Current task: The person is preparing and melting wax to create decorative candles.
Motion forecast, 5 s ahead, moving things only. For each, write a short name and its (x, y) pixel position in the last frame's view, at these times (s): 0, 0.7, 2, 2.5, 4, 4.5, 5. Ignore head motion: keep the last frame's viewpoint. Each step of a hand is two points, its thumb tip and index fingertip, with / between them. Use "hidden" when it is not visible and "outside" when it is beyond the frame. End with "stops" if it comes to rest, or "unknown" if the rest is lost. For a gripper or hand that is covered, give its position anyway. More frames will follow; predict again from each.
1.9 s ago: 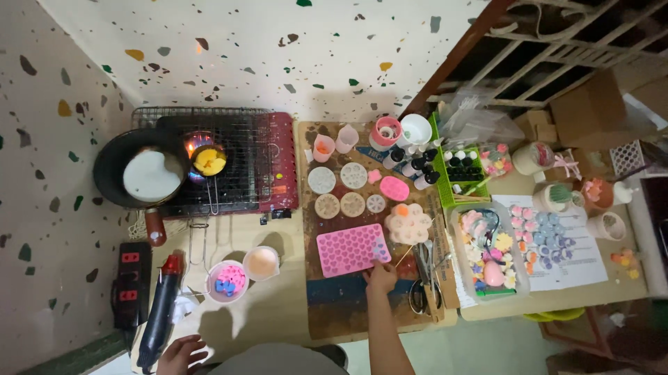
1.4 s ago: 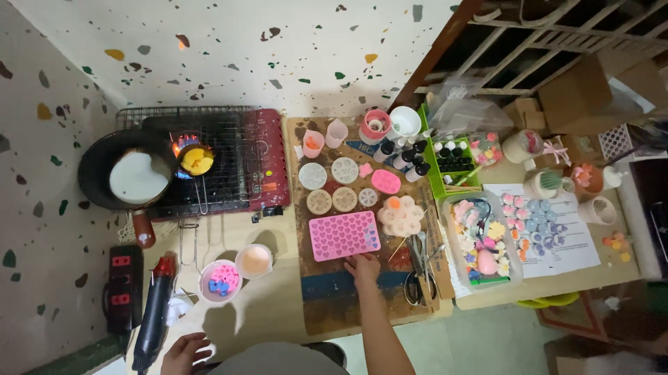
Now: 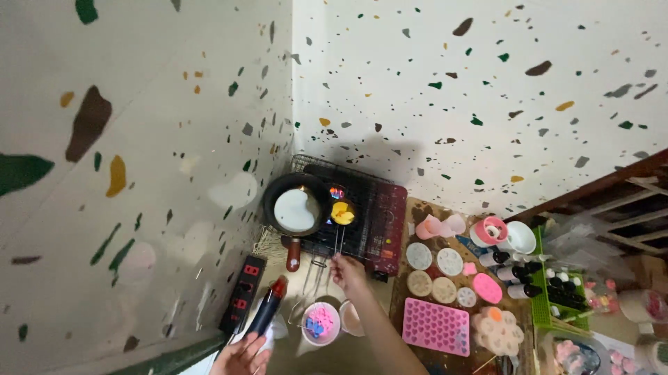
pink pouring cup with orange wax: (429, 226) (429, 226) (429, 226) (429, 226) (434, 238) (446, 259) (435, 351)
left hand: (240, 341)/(254, 336) (257, 341)/(268, 340) (254, 343)/(267, 341) (259, 339)/(270, 335) unknown
right hand: (339, 254)/(335, 260) (358, 254)/(354, 256) (362, 241)/(356, 245) (358, 249)/(353, 252) (428, 256)/(436, 238) (440, 278)/(443, 269) outside/(437, 365)

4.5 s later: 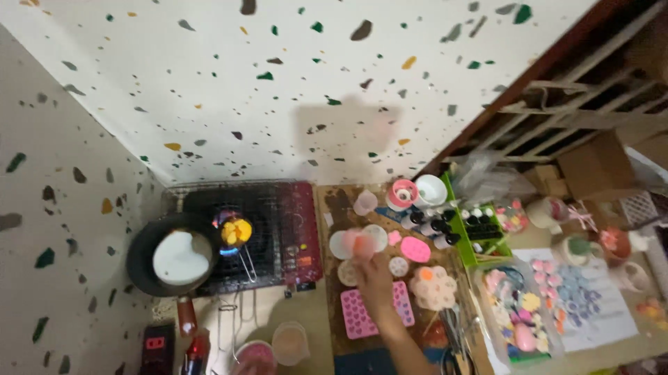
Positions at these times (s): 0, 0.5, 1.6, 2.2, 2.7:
pink pouring cup with orange wax: (360, 244) (360, 365) (373, 353) (366, 356) (366, 356)
left hand: (274, 348)/(276, 335) (349, 309)/(366, 332) outside/(285, 371) outside/(303, 373) outside/(244, 373)
right hand: (363, 263)/(363, 253) outside (370, 365)/(373, 359) (389, 351)/(389, 355) (390, 295)/(400, 266)

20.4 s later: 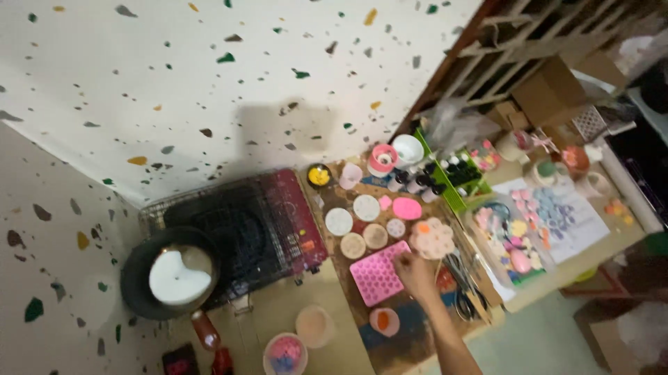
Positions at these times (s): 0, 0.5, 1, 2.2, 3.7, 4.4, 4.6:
pink pouring cup with orange wax: (384, 322) (384, 321) (388, 323) (398, 312) stops
long metal spoon: hidden hidden hidden hidden (443, 284) (393, 293) (379, 316)
white tissue: hidden outside outside outside outside outside (375, 316)
right hand: (394, 262)/(394, 260) (380, 328)/(389, 309) (386, 332)/(394, 310) (449, 264)/(455, 265) (481, 284)/(474, 283) (428, 317)/(416, 314) (418, 342)/(410, 341)

